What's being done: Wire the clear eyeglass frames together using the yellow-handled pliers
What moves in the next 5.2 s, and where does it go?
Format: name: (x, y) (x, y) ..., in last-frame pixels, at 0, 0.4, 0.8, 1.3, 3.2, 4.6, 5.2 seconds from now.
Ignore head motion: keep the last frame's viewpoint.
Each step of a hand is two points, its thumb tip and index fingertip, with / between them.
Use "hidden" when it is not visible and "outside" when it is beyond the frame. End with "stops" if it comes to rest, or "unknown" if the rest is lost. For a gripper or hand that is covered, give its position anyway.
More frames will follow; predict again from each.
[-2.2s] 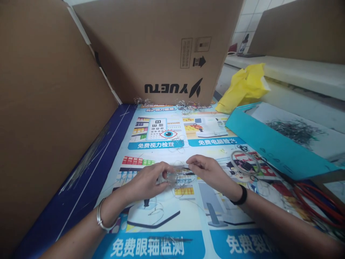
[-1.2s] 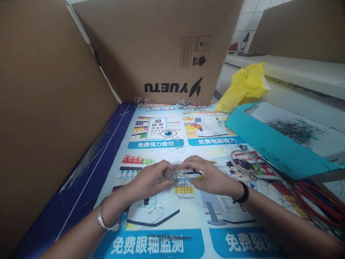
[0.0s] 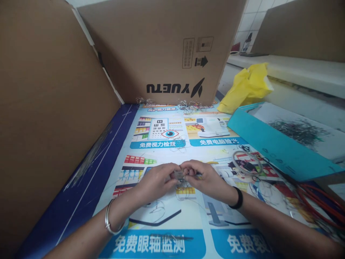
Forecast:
small clear wire eyeglass frame: (181, 177) (182, 177) (182, 176) (182, 176) (149, 132) stops
left hand: (176, 181)/(181, 173) (176, 178)/(183, 175) (176, 177)/(184, 173) (177, 177)/(184, 174) (144, 136)/(150, 130) (147, 137)/(148, 130) (148, 136)/(149, 128)

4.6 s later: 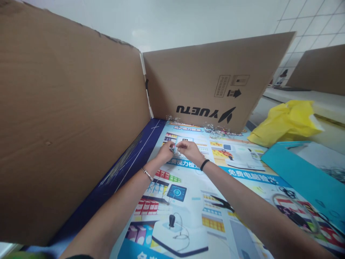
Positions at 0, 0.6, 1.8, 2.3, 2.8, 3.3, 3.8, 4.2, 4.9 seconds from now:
right hand: (179, 149)/(176, 148) (178, 148)/(177, 147) (180, 148)/(177, 146) (177, 150)/(174, 148) (180, 151)/(176, 149) (176, 148)/(176, 145) (177, 150)/(176, 148) (181, 152)/(176, 149) (188, 153)/(183, 147)

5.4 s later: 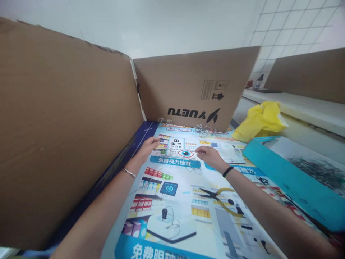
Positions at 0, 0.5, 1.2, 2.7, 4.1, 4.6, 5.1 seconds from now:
left hand: (161, 143)/(160, 141) (175, 165)/(175, 165) outside outside (157, 192)/(158, 193) (141, 179)/(143, 179) (141, 184)/(141, 186)

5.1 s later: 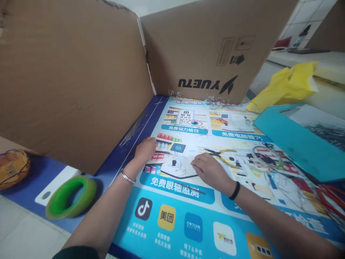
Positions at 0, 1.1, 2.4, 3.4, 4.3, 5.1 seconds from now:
left hand: (155, 144)/(156, 146) (168, 153)/(170, 154) (169, 152)/(169, 154) (166, 166)/(174, 167) (165, 161)/(173, 157) (172, 176)/(174, 170)
right hand: (194, 165)/(192, 166) (186, 194)/(182, 191) (189, 194)/(185, 198) (201, 179)/(185, 174) stops

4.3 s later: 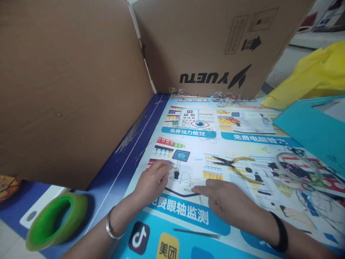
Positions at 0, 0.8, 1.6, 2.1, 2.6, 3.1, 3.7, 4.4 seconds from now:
yellow-handled pliers: (229, 163) (229, 163) (229, 163) (229, 163) (229, 163) (232, 164) (224, 160) (216, 173)
thin silver wire piece: (182, 180) (182, 180) (182, 180) (186, 179) (213, 170) (183, 152) (189, 154) (193, 165)
left hand: (165, 174)/(174, 169) (173, 193)/(176, 185) (174, 190)/(181, 185) (177, 172)/(179, 172) (207, 168)/(205, 176) (180, 141)/(180, 146) (189, 148)/(187, 153) (196, 155)/(192, 162)
right hand: (213, 197)/(191, 190) (211, 196)/(192, 189) (213, 190)/(197, 187) (210, 188)/(198, 184) (213, 171)/(207, 163) (241, 171)/(233, 162) (223, 165)/(224, 161) (213, 177)/(215, 166)

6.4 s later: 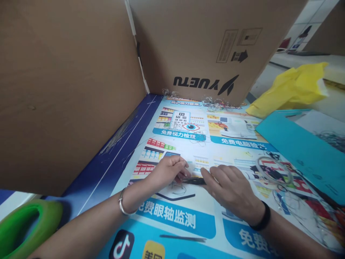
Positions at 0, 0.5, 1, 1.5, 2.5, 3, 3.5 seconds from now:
left hand: (187, 162)/(188, 168) (192, 166)/(191, 175) (193, 167)/(191, 178) (192, 167)/(190, 178) (192, 170)/(189, 182) (193, 170)/(190, 183) (191, 169)/(190, 178)

